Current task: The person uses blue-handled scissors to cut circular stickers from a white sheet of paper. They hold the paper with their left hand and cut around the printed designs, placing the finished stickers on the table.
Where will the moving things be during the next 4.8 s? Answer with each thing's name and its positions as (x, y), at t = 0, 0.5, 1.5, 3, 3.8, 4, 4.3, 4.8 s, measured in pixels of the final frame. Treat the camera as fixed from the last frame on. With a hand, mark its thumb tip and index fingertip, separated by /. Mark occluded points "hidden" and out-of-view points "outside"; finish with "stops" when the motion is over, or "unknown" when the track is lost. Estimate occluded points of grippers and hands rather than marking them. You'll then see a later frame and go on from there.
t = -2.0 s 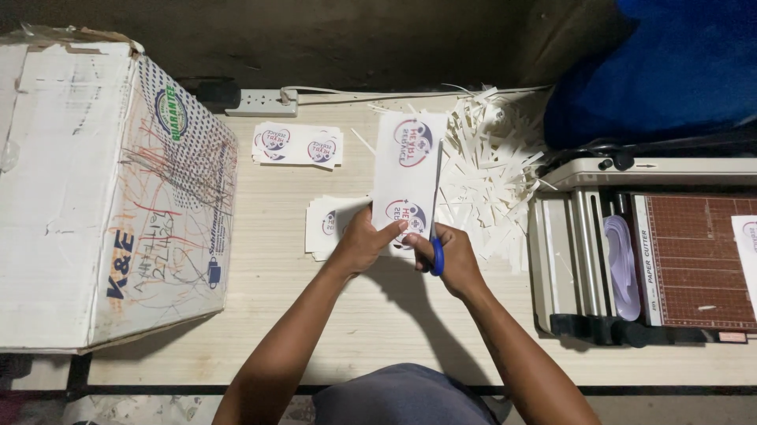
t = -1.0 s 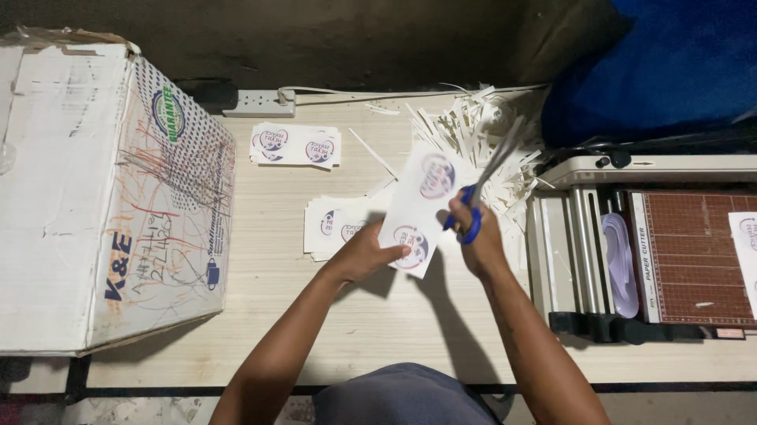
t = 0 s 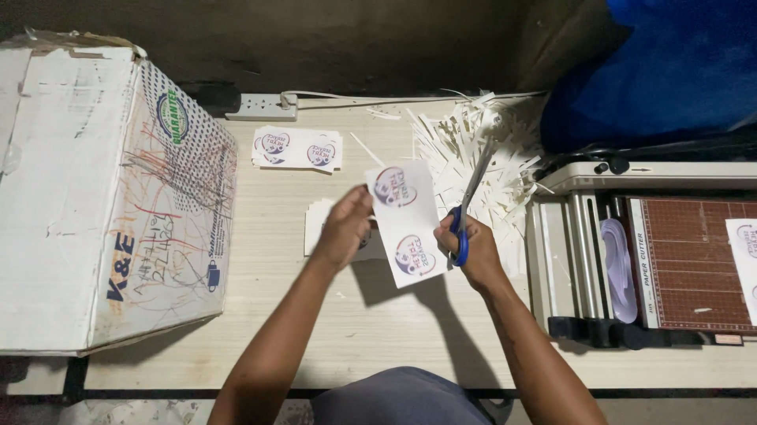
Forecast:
blue-handled scissors: (466, 209) (436, 230) (414, 247) (428, 232) (432, 221) (439, 219) (444, 219) (455, 242)
white sticker sheet with two logos: (403, 222) (374, 166) (384, 151) (403, 182) (407, 190) (412, 196) (418, 198) (432, 209)
left hand: (367, 193)/(383, 189) (385, 207)/(379, 205) (391, 195)/(386, 185) (405, 222)/(404, 212) (410, 232)/(411, 223) (413, 237)/(414, 229) (419, 238)/(419, 231) (430, 248)/(435, 237)
right hand: (434, 233)/(438, 232) (415, 250)/(418, 247) (396, 273)/(402, 281) (403, 251)/(407, 257) (409, 240)/(410, 247) (413, 236)/(411, 238) (418, 236)/(416, 240) (431, 238)/(427, 241)

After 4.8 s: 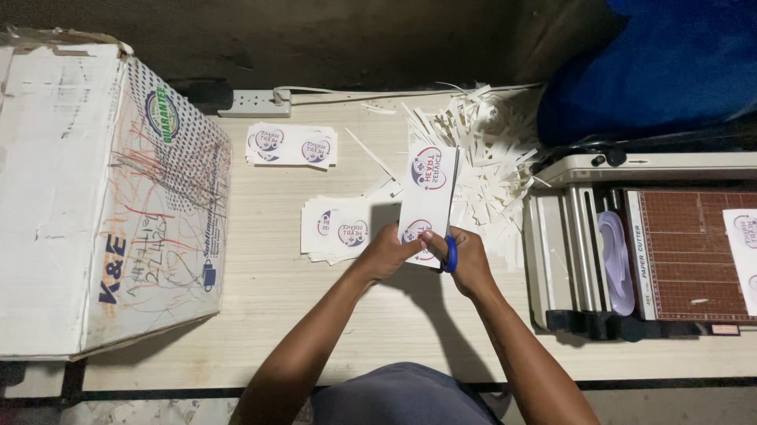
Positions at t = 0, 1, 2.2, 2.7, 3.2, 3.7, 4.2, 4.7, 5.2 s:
blue-handled scissors: (450, 236) (473, 204) (446, 230) (413, 240) (423, 249) (473, 246) (461, 218) (444, 209) (403, 253)
white sticker sheet with two logos: (426, 203) (392, 225) (287, 154) stops
white sticker sheet with two logos: (374, 228) (374, 228) (374, 228) (374, 228) (367, 230) (402, 219) (379, 225) (352, 224) (305, 204)
left hand: (425, 243)/(429, 232) (359, 225)/(360, 221) (265, 171)/(258, 168) (353, 235)/(321, 216) (357, 234)/(330, 218) (400, 220)/(401, 208) (338, 223)/(337, 216) (388, 241)/(386, 228) (362, 204)/(360, 197)
right hand: (425, 233)/(422, 236) (442, 228)/(446, 229) (427, 251)/(429, 256) (396, 261)/(404, 267) (408, 270)/(410, 275) (453, 262)/(449, 266) (435, 239)/(437, 240) (416, 233)/(422, 239) (386, 279)/(391, 275)

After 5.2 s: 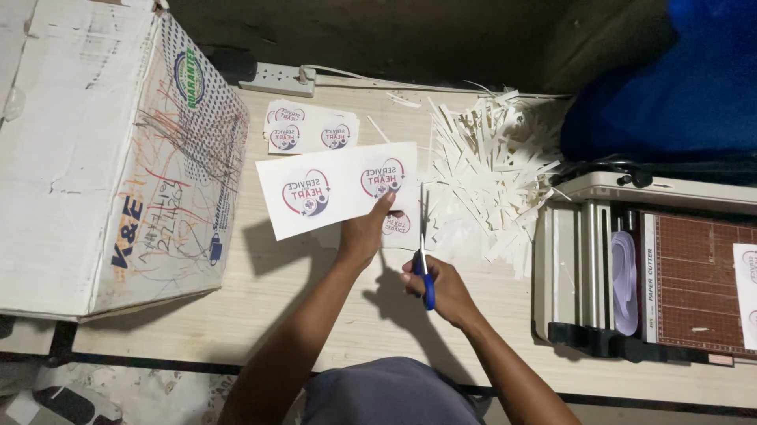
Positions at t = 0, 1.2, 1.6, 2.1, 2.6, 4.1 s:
blue-handled scissors: (422, 250) (420, 241) (427, 235) (435, 231) (440, 232) (471, 211)
white sticker sheet with two logos: (339, 189) (351, 188) (358, 199) (370, 204) (375, 202) (387, 215)
left hand: (390, 196)/(387, 189) (402, 199)/(399, 195) (409, 211)/(408, 204) (417, 219)/(413, 211) (421, 221)/(417, 212) (426, 245)/(422, 229)
right hand: (403, 274)/(406, 271) (399, 266)/(408, 276) (403, 257)/(410, 266) (411, 253)/(416, 261) (418, 252)/(424, 264) (436, 228)/(437, 234)

